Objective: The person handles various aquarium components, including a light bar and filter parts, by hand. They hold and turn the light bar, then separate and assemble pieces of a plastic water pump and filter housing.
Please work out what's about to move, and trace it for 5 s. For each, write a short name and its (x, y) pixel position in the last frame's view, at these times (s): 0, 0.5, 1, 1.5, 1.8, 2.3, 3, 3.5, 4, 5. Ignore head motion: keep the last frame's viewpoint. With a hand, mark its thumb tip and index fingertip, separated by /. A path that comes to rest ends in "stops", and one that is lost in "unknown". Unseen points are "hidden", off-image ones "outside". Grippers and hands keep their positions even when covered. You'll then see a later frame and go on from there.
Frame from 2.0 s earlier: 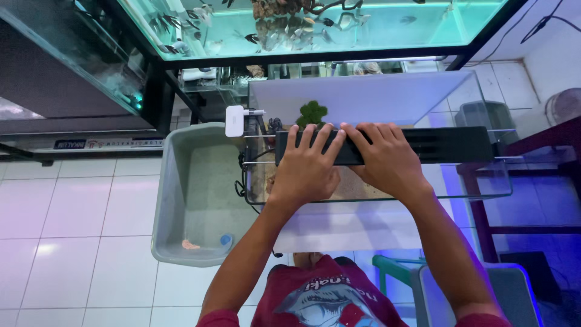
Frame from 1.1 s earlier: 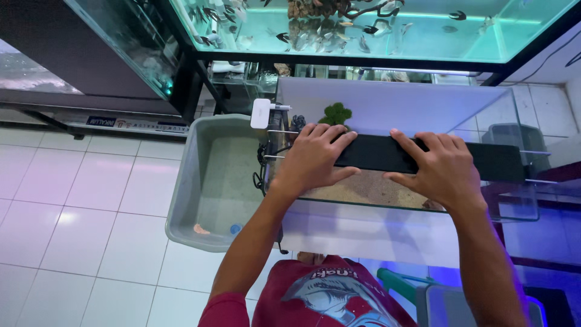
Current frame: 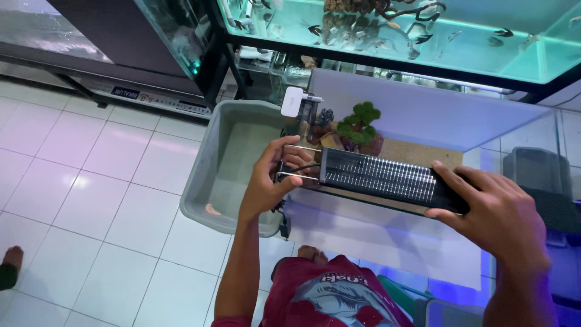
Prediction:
black aquarium light bar with cord: (440, 189) (438, 214) (417, 236) (366, 248) (364, 245) (346, 252) (336, 299) (343, 276) (346, 293) (318, 310)
metal wire bracket with black clip: (295, 163) (294, 178) (277, 195) (244, 202) (253, 202) (257, 225) (253, 264) (261, 241) (266, 252) (240, 278)
metal wire bracket with black clip: hidden hidden hidden (464, 315) (453, 309) (407, 288) outside outside outside outside
left hand: (303, 183)/(299, 144) (269, 197)/(293, 157) (242, 224)/(286, 206) (225, 229)/(259, 220) (249, 220)/(276, 209) (264, 238)/(284, 220) (238, 286)/(257, 268) (250, 264)/(270, 241) (251, 275)/(274, 252) (229, 313)/(243, 281)
right hand: (429, 219)/(436, 169) (427, 242)/(435, 192) (413, 266)/(423, 217) (362, 273)/(370, 231) (356, 264)/(364, 232) (343, 268)/(349, 241) (340, 307)/(345, 279) (342, 283)/(346, 257) (344, 300)/(349, 276) (324, 313)/(326, 288)

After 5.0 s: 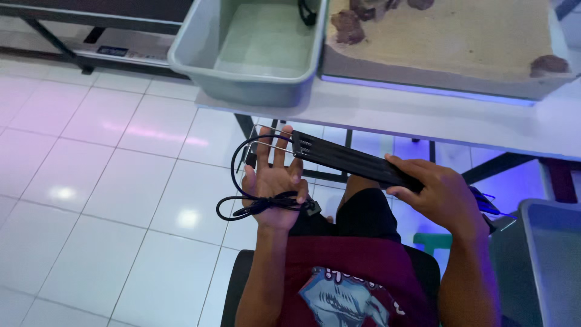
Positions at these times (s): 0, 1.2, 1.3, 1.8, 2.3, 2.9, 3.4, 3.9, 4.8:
black aquarium light bar with cord: (389, 173) (340, 198) (340, 198) (341, 203) (343, 205) (348, 206) (355, 211) (362, 211) (363, 208)
metal wire bracket with black clip: (261, 145) (209, 178) (208, 176) (213, 181) (215, 184) (225, 187) (238, 190) (242, 185) (225, 179)
metal wire bracket with black clip: (497, 213) (445, 237) (447, 239) (441, 239) (443, 243) (440, 245) hidden hidden hidden
left hand: (249, 174)/(267, 135) (225, 196)/(242, 155) (224, 194)/(242, 155) (222, 205)/(227, 160) (224, 207)/(234, 160) (243, 206)/(254, 159) (260, 212)/(264, 165) (260, 208)/(266, 157) (245, 203)/(249, 143)
right hand: (390, 196)/(389, 161) (347, 226)/(343, 179) (348, 226)/(344, 180) (352, 227)/(345, 186) (354, 227)/(348, 189) (360, 227)/(353, 189) (364, 230)/(360, 195) (369, 230)/(366, 194) (371, 226)/(367, 193)

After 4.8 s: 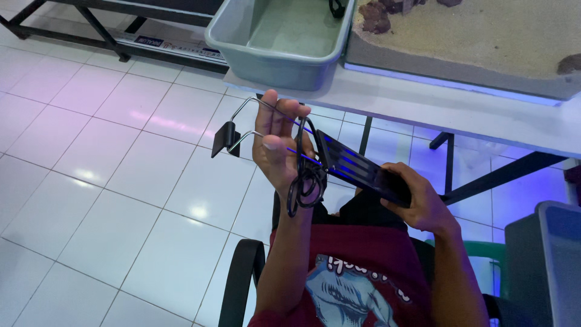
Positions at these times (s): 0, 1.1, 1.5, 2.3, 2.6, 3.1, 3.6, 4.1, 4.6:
black aquarium light bar with cord: (374, 177) (414, 169) (409, 155) (400, 147) (417, 139) (411, 128) (397, 122) (372, 146) (371, 135)
metal wire bracket with black clip: (250, 125) (319, 115) (348, 119) (327, 116) (331, 121) (358, 144) (331, 155) (308, 182) (357, 177)
metal wire bracket with black clip: hidden hidden hidden (410, 229) (393, 197) (400, 190) (395, 187) hidden hidden
left hand: (266, 144)/(273, 99) (283, 113)/(320, 86) (319, 112)/(358, 89) (294, 115)/(314, 103) (308, 114)/(332, 99) (340, 133)/(368, 129) (325, 136)/(309, 136) (296, 166)/(315, 165) (364, 170)/(353, 149)
right hand: (381, 206)/(380, 173) (405, 198)/(416, 166) (401, 185)/(417, 151) (384, 187)/(395, 150) (407, 174)/(428, 136) (409, 169)/(427, 122) (400, 165)/(418, 119) (379, 182)/(390, 133) (384, 175)/(386, 124)

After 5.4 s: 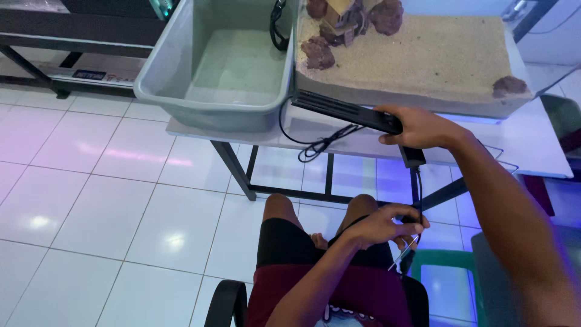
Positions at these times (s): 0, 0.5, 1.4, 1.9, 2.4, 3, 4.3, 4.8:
black aquarium light bar with cord: (381, 121) (384, 125) (387, 113) (386, 109) (385, 109) stops
metal wire bracket with black clip: (407, 241) (415, 229) (425, 226) (423, 231) (414, 224) hidden (390, 195) (376, 184)
metal wire bracket with black clip: (501, 162) (497, 155) (497, 143) (492, 136) (490, 136) (491, 131) stops
left hand: (425, 233)/(427, 230) (426, 221)/(429, 221) (435, 220)/(442, 216) (433, 219)/(434, 210) (416, 209)/(416, 200) (423, 190)/(422, 172) (393, 180)/(401, 157) (380, 165)/(395, 152)
right hand: (380, 145)/(374, 118) (376, 143)/(369, 119) (382, 120)/(377, 115) (370, 127)/(376, 103) (364, 130)/(372, 104) (365, 122)/(380, 122) (421, 141)/(422, 135) (403, 152)/(404, 136)

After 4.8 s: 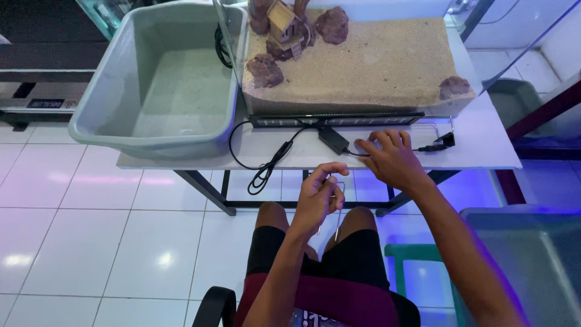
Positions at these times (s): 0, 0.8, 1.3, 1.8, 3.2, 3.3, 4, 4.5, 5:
metal wire bracket with black clip: (332, 204) (317, 192) (305, 200) (326, 161) (396, 135) (393, 135) (398, 142) stops
metal wire bracket with black clip: (442, 132) (442, 132) (442, 132) (442, 132) (442, 132) (442, 132) (434, 127) (429, 124) (430, 124)
left hand: (334, 184)/(346, 170) (321, 187)/(308, 187) (280, 188)/(269, 185) (333, 167)/(316, 133) (320, 140)/(317, 120) (323, 148)/(323, 120) (314, 135)/(317, 123) (317, 137)/(315, 126) (316, 139)/(311, 128)
right hand: (361, 163)/(361, 147) (347, 190)/(325, 165) (324, 223)/(310, 201) (332, 150)/(341, 160) (401, 137)/(413, 118) (384, 139)/(394, 117) (418, 132)/(420, 116) (434, 125)/(425, 115) (424, 124)/(424, 121)

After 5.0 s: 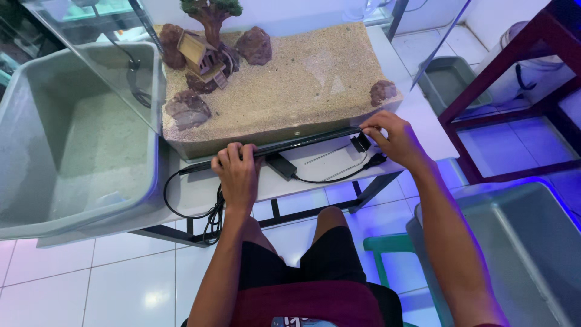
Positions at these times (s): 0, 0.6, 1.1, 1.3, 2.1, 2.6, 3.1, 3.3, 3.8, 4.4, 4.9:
black aquarium light bar with cord: (272, 150) (271, 151) (269, 154) (267, 157) stops
metal wire bracket with black clip: (343, 153) (343, 153) (343, 153) (343, 153) (343, 153) (343, 153) (348, 168) (353, 177) (290, 213) (216, 251) (230, 276)
metal wire bracket with black clip: (370, 132) (376, 131) (383, 134) (370, 142) (371, 142) (371, 138) (368, 143) (373, 154) (314, 182) (271, 225) (251, 244)
left hand: (262, 167)/(253, 158) (261, 167)/(251, 160) (260, 172)/(260, 156) (261, 181)/(263, 159) (326, 195)/(320, 180) (325, 189)/(306, 164) (320, 188)/(294, 160) (318, 190)/(295, 161) (280, 246)/(275, 184) (217, 239)/(231, 239) (222, 267)/(247, 242)
right hand: (363, 134)/(362, 131) (381, 134)/(378, 132) (395, 139)/(393, 136) (374, 149)/(371, 145) (377, 146)/(374, 141) (353, 158)/(370, 138) (373, 152)/(375, 151) (381, 165)/(380, 159) (328, 190)/(323, 186) (286, 202)/(277, 201) (264, 216)/(260, 224)

